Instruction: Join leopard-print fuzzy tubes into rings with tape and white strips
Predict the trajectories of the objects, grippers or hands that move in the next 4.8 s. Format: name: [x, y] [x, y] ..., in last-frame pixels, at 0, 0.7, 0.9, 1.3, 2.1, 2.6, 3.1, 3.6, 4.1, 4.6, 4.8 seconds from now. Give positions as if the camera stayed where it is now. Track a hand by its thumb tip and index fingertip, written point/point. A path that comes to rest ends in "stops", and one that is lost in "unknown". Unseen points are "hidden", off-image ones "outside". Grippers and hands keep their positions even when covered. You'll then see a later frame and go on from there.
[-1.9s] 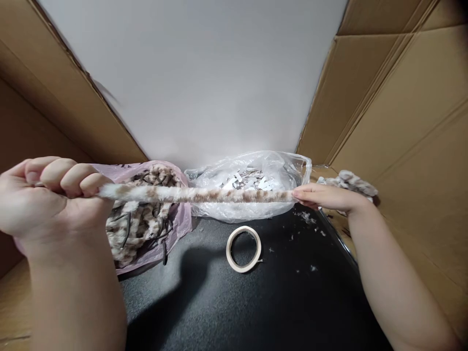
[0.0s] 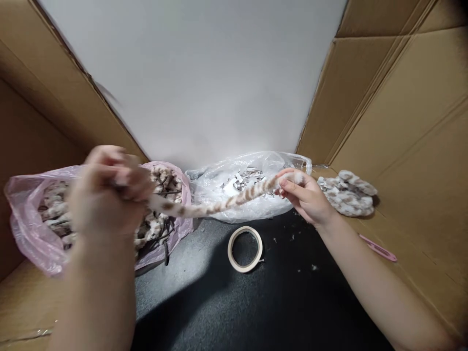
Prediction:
leopard-print fuzzy tube: [201, 211] [245, 250] [244, 250] [235, 241] [232, 240] [233, 242] [237, 240] [240, 240] [236, 235] [249, 205] [273, 189]
left hand: [126, 163]/[115, 170] [259, 207]/[247, 227] [259, 210]/[249, 228] [255, 211]/[245, 226] [253, 216]/[240, 227] [256, 213]/[245, 227] [258, 207]/[251, 219] [255, 204]/[250, 217] [255, 214]/[242, 233] [250, 214]/[233, 228] [246, 213]/[228, 228]
right hand: [276, 181]/[277, 179] [257, 201]/[257, 202] [252, 208]/[254, 208] [269, 205]/[268, 198] [260, 216]/[256, 211] [251, 217]/[251, 213] [252, 217]/[249, 210] [256, 208]/[257, 203] [278, 181]/[279, 182] [309, 161]/[311, 161] [343, 146]/[347, 147]

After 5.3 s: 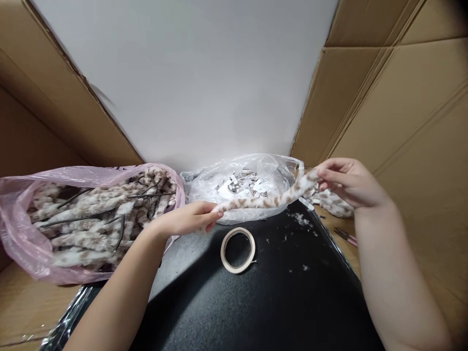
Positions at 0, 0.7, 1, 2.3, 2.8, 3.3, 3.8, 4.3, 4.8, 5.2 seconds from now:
leopard-print fuzzy tube: [260, 203] [255, 241] [249, 283] [245, 310] [246, 308] [249, 316] [245, 321] stops
small white strip clip: hidden hidden hidden hidden [257, 169] [252, 238] [241, 247] [240, 249] [238, 250] [239, 253]
left hand: [226, 214]/[210, 229] [209, 268]/[192, 281] [180, 286]/[166, 308] [217, 251]/[215, 252] [218, 252]/[222, 244] [239, 243]/[238, 240] [236, 251]/[237, 247] [237, 252]/[235, 249] [239, 257]/[236, 254] [239, 257]/[240, 253]
right hand: [317, 173]/[317, 172] [315, 173]/[321, 190] [321, 223]/[333, 240] [240, 185]/[243, 180] [252, 168]/[252, 167] [256, 227]/[253, 232] [243, 247]/[246, 244] [241, 250]/[244, 248] [237, 257]/[243, 250] [236, 261]/[242, 248]

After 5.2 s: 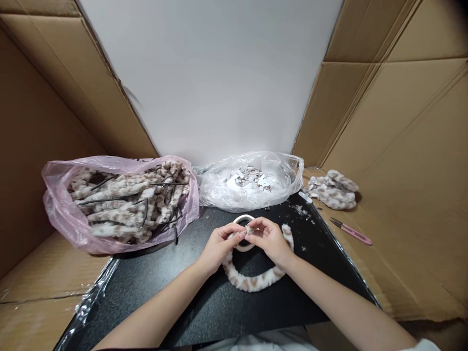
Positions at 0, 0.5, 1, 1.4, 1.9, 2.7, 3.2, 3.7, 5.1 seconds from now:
small white strip clip: [246, 232] [246, 245] [245, 243] [248, 244] [249, 239] [257, 239] [251, 245] [249, 238] hidden
left hand: [247, 234]/[247, 233] [249, 234]/[247, 239] [247, 232]/[247, 236] [249, 235]/[248, 237] [249, 235]/[247, 236] [252, 240]/[253, 252] [248, 234]/[246, 248] [248, 233]/[247, 247] [245, 230]/[244, 251]
right hand: [244, 238]/[249, 229] [244, 240]/[245, 234] [249, 231]/[244, 232] [247, 231]/[246, 235] [247, 230]/[248, 233] [257, 220]/[257, 224] [248, 240]/[247, 232] [246, 236]/[251, 235] [249, 241]/[243, 242]

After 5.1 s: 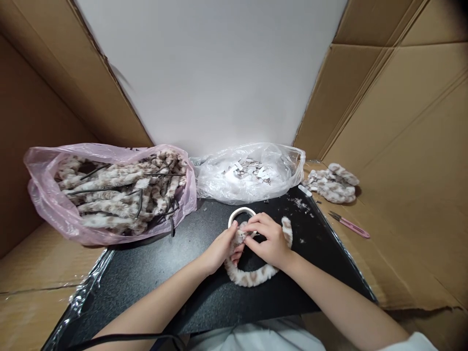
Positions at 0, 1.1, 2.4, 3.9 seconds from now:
leopard-print fuzzy tube: [252, 279] [253, 282] [254, 282] [254, 259]
left hand: [244, 223]/[242, 244] [248, 241]/[243, 248] [248, 242]/[247, 245] [226, 208]/[223, 212]
right hand: [247, 234]/[241, 235] [247, 238]/[242, 235] [250, 234]/[247, 235] [252, 240]/[252, 230]

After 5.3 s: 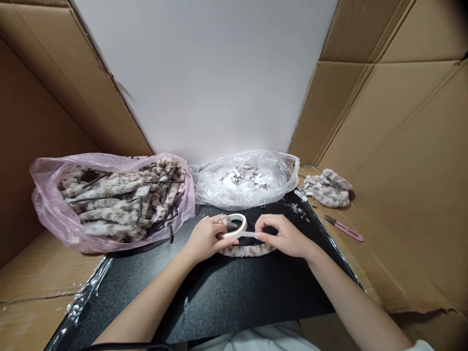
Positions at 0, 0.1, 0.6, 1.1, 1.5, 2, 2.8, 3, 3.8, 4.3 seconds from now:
leopard-print fuzzy tube: [249, 251] [248, 250] [248, 249] [251, 252] [251, 252] [245, 253] [237, 247] [246, 247] [250, 253] [246, 239]
roll of white tape: [234, 226] [234, 227] [238, 224] [237, 228] [233, 229] [227, 230] [222, 225] [225, 231] [229, 216] [229, 216]
strip of white tape: [248, 234] [252, 236] [271, 247] [273, 245] [268, 223] [250, 240] [249, 228] [265, 221] [266, 195] [268, 181]
left hand: [238, 241]/[225, 243] [237, 238]/[223, 243] [236, 236]/[226, 237] [235, 241]/[230, 246] [233, 236]/[223, 246] [234, 226]/[219, 243] [221, 220]/[205, 234] [229, 236]/[216, 247] [243, 223]/[243, 232] [249, 209]/[248, 201]
right hand: [255, 233]/[260, 239] [263, 235]/[269, 240] [303, 258]/[316, 269] [303, 243]/[312, 253] [287, 198]/[295, 201] [233, 236]/[244, 229] [247, 241]/[261, 243] [263, 226]/[272, 231] [254, 225]/[258, 205] [258, 203]/[264, 187]

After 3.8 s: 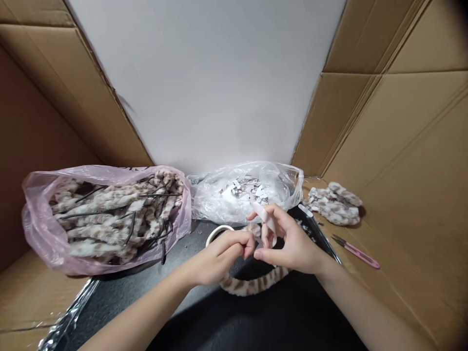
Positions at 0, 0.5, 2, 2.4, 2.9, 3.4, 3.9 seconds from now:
leopard-print fuzzy tube: [247, 288] [243, 271] [240, 262] [238, 265] [240, 265] [239, 263] [242, 260]
strip of white tape: [266, 218] [269, 200] [261, 207] [263, 210] [267, 213] [260, 207] [248, 237]
left hand: [241, 248]/[240, 260] [247, 232]/[247, 222] [242, 219]/[236, 229] [247, 226]/[242, 238] [246, 221]/[240, 232] [246, 221]/[239, 227] [245, 221]/[243, 223]
right hand: [252, 254]/[257, 230] [257, 224]/[264, 207] [250, 228]/[256, 213] [253, 231]/[260, 216] [253, 225]/[258, 215] [249, 223]/[254, 218] [240, 225]/[245, 241]

